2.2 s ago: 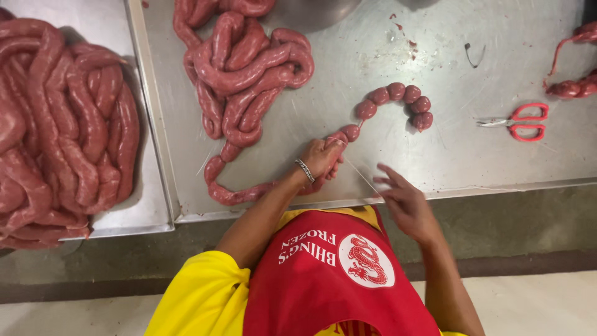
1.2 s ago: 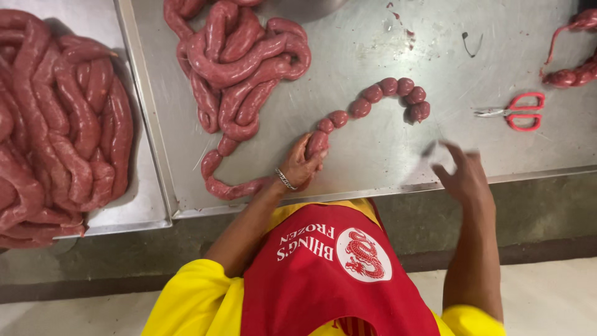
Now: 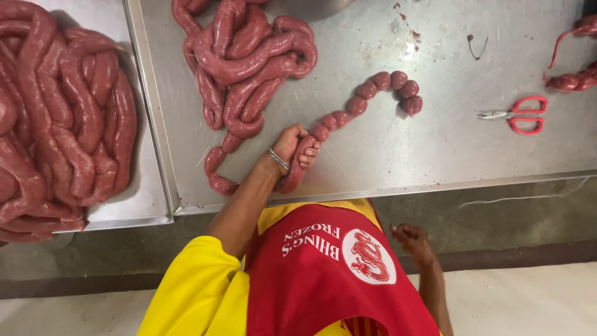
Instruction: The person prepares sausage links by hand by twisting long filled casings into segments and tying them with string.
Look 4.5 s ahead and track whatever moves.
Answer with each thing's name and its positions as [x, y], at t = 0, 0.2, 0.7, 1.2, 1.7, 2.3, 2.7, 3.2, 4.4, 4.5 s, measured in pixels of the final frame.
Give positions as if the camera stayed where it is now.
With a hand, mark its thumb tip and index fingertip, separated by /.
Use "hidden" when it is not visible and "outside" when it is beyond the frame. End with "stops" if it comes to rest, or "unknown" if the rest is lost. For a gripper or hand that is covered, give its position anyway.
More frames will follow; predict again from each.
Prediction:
long coiled sausage casing: [243, 75] [240, 76] [244, 71] [242, 68] [247, 70] [246, 64] [246, 62] [243, 56] [258, 56] [255, 57]
chain of tied sausage links: [369, 90] [365, 90] [362, 83] [349, 93] [354, 99] [348, 90] [343, 87] stops
thin white string: [504, 200] [408, 210] [432, 210] [469, 209] [454, 213] [387, 188] [322, 162] [402, 203] hidden hidden
left hand: [307, 132]/[312, 144] [297, 131]/[310, 136] [307, 143]/[307, 147] [306, 140]/[309, 154] [291, 133]/[297, 148] [295, 150]/[297, 154] [293, 139]/[297, 159] [283, 135]/[286, 146] [289, 143]/[294, 157] [289, 145]/[294, 161]
right hand: [394, 230]/[396, 239] [428, 219]/[422, 220] [324, 115]/[329, 109] [492, 224]/[491, 219] [397, 233]/[395, 237] [366, 97]/[383, 74] [354, 178]/[344, 178] [406, 232]/[405, 233] [337, 176]/[331, 160] [365, 189]/[363, 189]

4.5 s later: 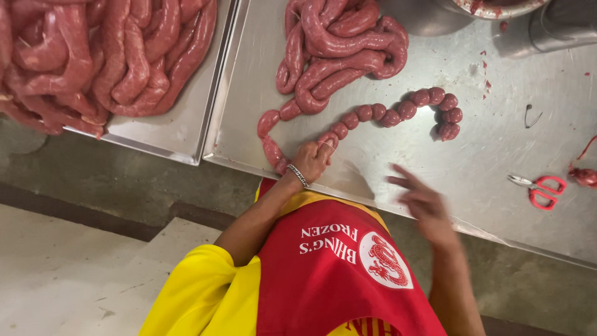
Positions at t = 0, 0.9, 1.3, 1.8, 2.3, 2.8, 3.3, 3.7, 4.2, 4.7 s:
chain of tied sausage links: [403, 111] [404, 117] [398, 116] [393, 120] [396, 115] [404, 117] stops
open safety pin: [532, 117] [532, 117] [532, 117] [532, 117] [532, 117] [532, 117] [530, 120] [386, 145] [344, 134] [369, 139]
thin white string: hidden [407, 225] [405, 224] [403, 223] [401, 222] [413, 157] [433, 173] [504, 200] [490, 194] [485, 193]
left hand: [330, 145]/[325, 162] [324, 144]/[320, 150] [318, 146]/[319, 151] [322, 144]/[321, 150] [322, 139]/[321, 145] [333, 139]/[337, 150] [338, 141]/[339, 152] [346, 143]/[345, 155] [346, 145]/[343, 157] [345, 148]/[342, 159]
right hand: [403, 206]/[400, 205] [442, 249]/[433, 244] [424, 134]/[457, 114] [381, 189]/[380, 167] [450, 277]/[438, 267] [523, 196]/[525, 205] [516, 122]/[521, 123] [384, 147]/[386, 138] [351, 139]/[353, 132] [374, 144]/[376, 141]

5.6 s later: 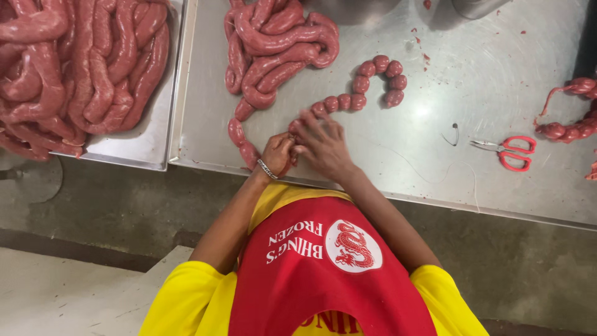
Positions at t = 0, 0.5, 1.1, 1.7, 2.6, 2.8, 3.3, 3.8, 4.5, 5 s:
long coiled sausage casing: [271, 54] [282, 40] [276, 41] [283, 44] [274, 49] [275, 43] [265, 37] [271, 42] stops
chain of tied sausage links: [358, 101] [341, 94] [346, 86] [339, 106] [348, 86] [351, 81] [347, 78] [345, 84] [345, 78] [338, 89]
red-handled scissors: [507, 151] [507, 151] [507, 151] [507, 151] [507, 151] [507, 151] [507, 151] [491, 145] [359, 160] [302, 149]
thin white string: [420, 173] [316, 143] [349, 144] [355, 163] [366, 200] [399, 191] [418, 195] [352, 138] [456, 175] [448, 163]
left hand: [293, 140]/[300, 145] [284, 133]/[291, 140] [294, 130]/[301, 135] [302, 141]/[306, 148] [307, 120]/[310, 134] [304, 124]/[309, 129] [290, 124]/[292, 123] [295, 126]/[303, 121] [285, 126]/[293, 125] [281, 141]/[290, 141]
right hand: [300, 151]/[299, 126] [341, 154]/[339, 154] [406, 158]/[431, 133] [382, 70]/[371, 50] [343, 176]/[331, 160] [414, 198]/[411, 196] [436, 212]/[436, 224] [505, 154]/[515, 144] [368, 176]/[356, 170] [309, 166]/[310, 169]

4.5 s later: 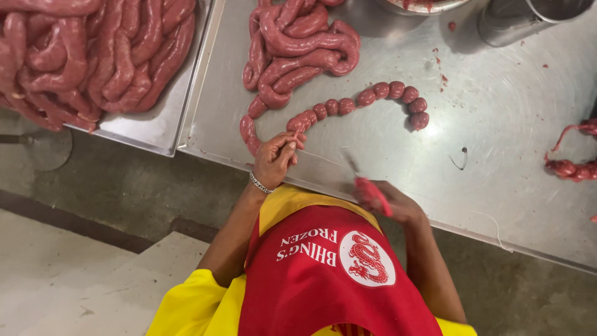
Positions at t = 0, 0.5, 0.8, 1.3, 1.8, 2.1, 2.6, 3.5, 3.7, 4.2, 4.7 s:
long coiled sausage casing: [291, 54] [292, 54] [292, 56] [306, 57] [308, 50] [312, 34] [294, 30] [298, 45] [295, 51] [293, 52] [291, 61]
chain of tied sausage links: [360, 100] [351, 110] [350, 114] [370, 117] [379, 110] [406, 126] [559, 208] [565, 205] stops
red-handled scissors: [366, 185] [307, 168] [316, 177] [454, 171] [429, 158] stops
thin white string: [466, 213] [463, 202] [454, 198] [485, 208] [394, 183] [356, 172] [363, 180] [412, 187] [422, 219] [366, 198] [338, 188]
left hand: [293, 142]/[302, 141] [288, 157]/[298, 157] [290, 157]/[300, 158] [317, 172]/[319, 176] [324, 173]/[325, 177] [319, 157]/[323, 160] [334, 171]/[336, 174] [324, 158]/[332, 159] [327, 161]/[333, 166] [333, 168]/[337, 174] [343, 173]/[349, 163]
right hand: [374, 202]/[362, 192] [314, 185]/[315, 187] [320, 193]/[326, 197] [448, 175]/[448, 190] [367, 129]/[370, 112] [400, 129]/[403, 133] [576, 201]/[569, 200] [510, 221]/[512, 208] [466, 217]/[455, 224] [396, 207]/[393, 210] [344, 203]/[344, 190]

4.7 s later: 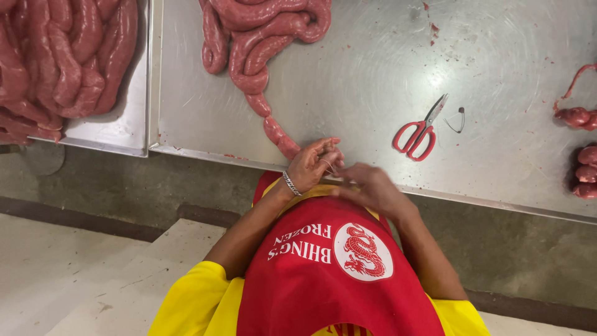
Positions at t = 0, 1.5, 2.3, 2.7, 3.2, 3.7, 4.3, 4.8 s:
long coiled sausage casing: [257, 33] [249, 34] [249, 27] [264, 27] [267, 22] [258, 17] [287, 15] [293, 22]
thin white string: [333, 168] [338, 153] [394, 173] [434, 143] stops
left hand: [335, 154]/[341, 140] [338, 159]/[340, 139] [323, 152]/[331, 154] [263, 111]/[271, 94] [283, 123]/[292, 111] [284, 134]/[288, 121] [308, 117]/[315, 85] [294, 56]/[289, 48]
right hand: [338, 188]/[337, 174] [340, 152]/[341, 149] [440, 171]/[435, 181] [472, 173]/[482, 171] [338, 165]/[345, 123] [340, 122]/[351, 108] [387, 126]/[409, 92] [328, 142]/[328, 115]

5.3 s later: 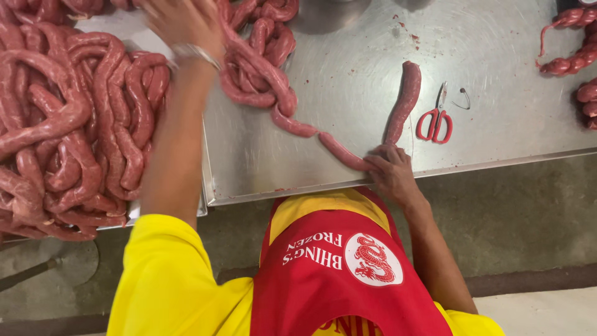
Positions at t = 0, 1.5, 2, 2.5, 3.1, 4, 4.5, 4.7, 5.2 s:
long coiled sausage casing: [261, 73] [240, 98] [247, 86] [256, 76] [250, 78] [227, 89] stops
open safety pin: [463, 99] [463, 99] [463, 99] [463, 99] [462, 102] [369, 112] [356, 94] [353, 94] [341, 94]
right hand: [370, 174]/[364, 157] [293, 174]/[298, 168] [314, 161]/[321, 158] [332, 164]/[337, 153] [451, 113]/[455, 109] [369, 130]/[365, 125] [358, 119]/[356, 112] [354, 119]/[353, 113] [349, 120]/[347, 114]

